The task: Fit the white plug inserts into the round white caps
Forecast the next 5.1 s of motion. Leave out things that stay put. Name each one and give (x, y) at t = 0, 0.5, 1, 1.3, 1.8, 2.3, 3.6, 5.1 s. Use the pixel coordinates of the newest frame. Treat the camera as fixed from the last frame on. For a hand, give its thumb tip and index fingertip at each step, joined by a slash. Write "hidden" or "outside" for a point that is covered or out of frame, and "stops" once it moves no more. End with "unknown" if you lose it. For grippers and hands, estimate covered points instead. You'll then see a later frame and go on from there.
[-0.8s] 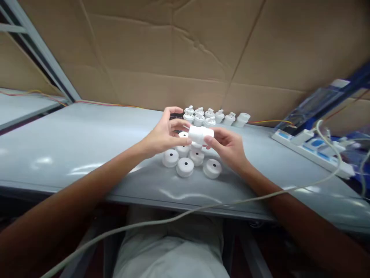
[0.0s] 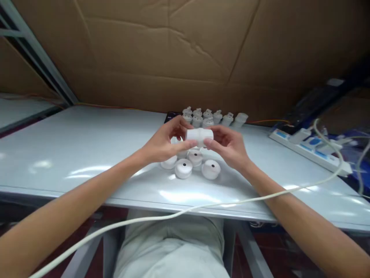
white plug insert: (193, 137) (238, 134) (242, 128) stops
round white cap: (207, 137) (244, 127) (248, 123) stops
round white cap: (210, 169) (210, 169) (210, 169) (210, 169) (215, 156) (226, 133) (226, 140) (205, 157)
round white cap: (183, 168) (183, 168) (183, 168) (183, 168) (183, 168) (183, 168) (161, 193) hidden
left hand: (198, 145)/(190, 134) (193, 140)/(187, 139) (189, 144)/(185, 145) (188, 146)/(185, 145) (187, 145)/(185, 145) (214, 127)/(208, 117) (216, 135)/(212, 137) unknown
right hand: (202, 142)/(203, 134) (239, 128)/(244, 125) (241, 124)/(247, 118) (211, 139)/(211, 133) (207, 161)/(206, 149) (225, 135)/(224, 128) (218, 147)/(222, 138) (204, 159)/(192, 151)

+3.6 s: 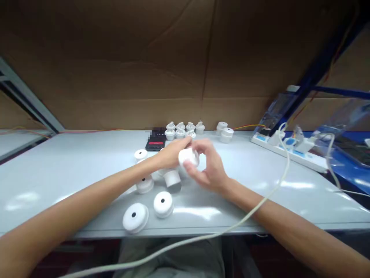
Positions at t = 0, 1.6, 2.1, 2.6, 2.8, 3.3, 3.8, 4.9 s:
white plug insert: (172, 180) (172, 180) (172, 180) (172, 180) (172, 180) (176, 167) (176, 158) (161, 161)
round white cap: (188, 158) (181, 173) (181, 175) (182, 173) (189, 167) (195, 161) (199, 152) (178, 159)
round white cap: (145, 184) (145, 184) (145, 184) (145, 184) (145, 184) (157, 170) hidden hidden
round white cap: (135, 218) hidden hidden hidden (125, 181) (131, 173) (137, 166) (137, 166)
round white cap: (163, 204) (163, 204) (163, 204) (163, 204) (163, 204) (151, 186) hidden hidden
right hand: (186, 164)/(190, 155) (182, 174)/(171, 167) (182, 175)/(170, 168) (176, 177)/(172, 176) (182, 168)/(182, 170) (185, 161)/(186, 163) (191, 144)/(193, 147) (179, 172)/(177, 155)

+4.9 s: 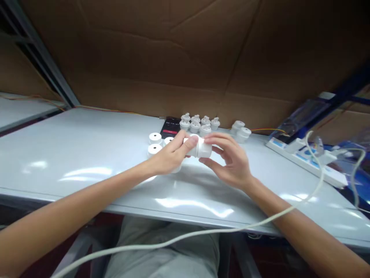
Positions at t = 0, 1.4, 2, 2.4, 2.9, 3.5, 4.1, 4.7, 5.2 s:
white plug insert: (191, 146) (188, 148) (188, 150) (190, 150) (220, 149) (226, 132) (225, 128) stops
round white cap: (205, 148) (203, 148) (203, 150) (205, 149) (225, 142) (228, 127) (227, 123) stops
left hand: (199, 137)/(192, 147) (204, 149)/(195, 142) (203, 150)/(196, 143) (203, 155)/(191, 144) (200, 158)/(194, 158) (198, 161)/(193, 165) (195, 154)/(190, 159) (193, 156)/(190, 161) (192, 155)/(188, 159)
right hand: (201, 161)/(203, 144) (203, 160)/(209, 132) (204, 159)/(206, 134) (204, 156)/(206, 142) (219, 140)/(221, 138) (231, 134)/(228, 129) (232, 131)/(227, 125) (219, 139)/(214, 124) (218, 134)/(216, 118)

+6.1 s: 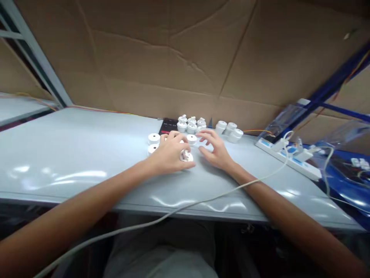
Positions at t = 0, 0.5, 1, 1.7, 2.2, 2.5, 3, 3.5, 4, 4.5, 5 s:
white plug insert: (186, 157) (185, 154) (184, 151) (189, 144) (188, 143) (187, 142) (191, 145) (189, 145) (192, 147) (214, 138) (210, 127)
round white cap: (192, 139) (195, 145) (193, 153) (200, 144) (202, 143) (200, 144) (201, 148) (200, 147) (202, 147) (217, 133) (212, 123)
left hand: (195, 167)/(189, 156) (192, 165)/(186, 147) (189, 163)/(190, 145) (196, 141)/(190, 141) (196, 134)/(191, 144) (196, 135)/(192, 144) (196, 153)/(193, 143) (198, 144)/(191, 143) (194, 154)/(195, 149) (194, 157)/(191, 158) (192, 159)/(189, 162)
right hand: (198, 148)/(194, 137) (197, 148)/(197, 140) (192, 158)/(189, 148) (199, 155)/(199, 140) (200, 153)/(198, 144) (199, 154)/(198, 144) (200, 148)/(196, 144) (198, 151)/(199, 138) (201, 143)/(200, 142) (216, 135)/(216, 132) (215, 134)/(213, 121)

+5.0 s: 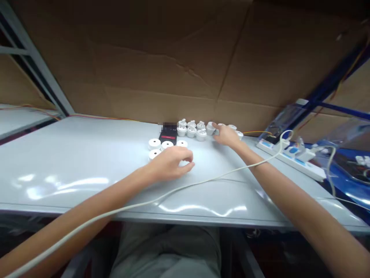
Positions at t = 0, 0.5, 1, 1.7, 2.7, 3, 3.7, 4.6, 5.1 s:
white plug insert: (201, 134) (201, 134) (198, 155) (177, 130) (184, 147) (182, 146) (186, 144) (185, 148) (184, 150)
round white cap: hidden hidden hidden (189, 160) (196, 147) (194, 146) (196, 147) (196, 150) (197, 152)
left hand: (193, 164)/(190, 167) (192, 164)/(189, 168) (194, 164)/(193, 156) (184, 136)/(178, 130) (195, 146)/(188, 149) (190, 135)/(186, 149) (196, 144)/(185, 147) (196, 143)/(187, 152) (193, 140)/(188, 154)
right hand: (215, 137)/(212, 124) (209, 134)/(204, 124) (199, 150)/(199, 150) (188, 169)/(186, 163) (197, 157)/(197, 149) (198, 156)/(192, 156) (197, 158)/(201, 146) (197, 162)/(202, 151) (198, 163)/(202, 152)

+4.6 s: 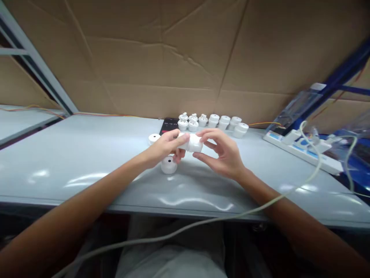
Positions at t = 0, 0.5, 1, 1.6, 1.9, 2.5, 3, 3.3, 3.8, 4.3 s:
white plug insert: (184, 141) (183, 143) (188, 145) (191, 142) (214, 144) (226, 132) (225, 130) (228, 131) stops
round white cap: (196, 144) (197, 145) (200, 145) (204, 142) (218, 136) (228, 126) stops
round white cap: (183, 139) (183, 139) (183, 139) (183, 139) (183, 139) (183, 139) (183, 139) (183, 139) (207, 141) (217, 139)
left hand: (193, 136)/(186, 145) (191, 133)/(187, 147) (194, 154)/(190, 138) (194, 151)/(190, 142) (191, 156)/(190, 149) (190, 158)/(188, 155) (188, 154)/(186, 153) (181, 146)/(180, 144) (190, 140)/(190, 135) (205, 123)/(206, 119)
right hand: (195, 155)/(200, 144) (196, 156)/(200, 144) (199, 138)/(195, 142) (201, 135)/(200, 139) (211, 137)/(215, 133) (222, 136)/(229, 123) (222, 134)/(223, 122) (193, 153)/(189, 135) (204, 145)/(205, 139) (212, 142)/(216, 139)

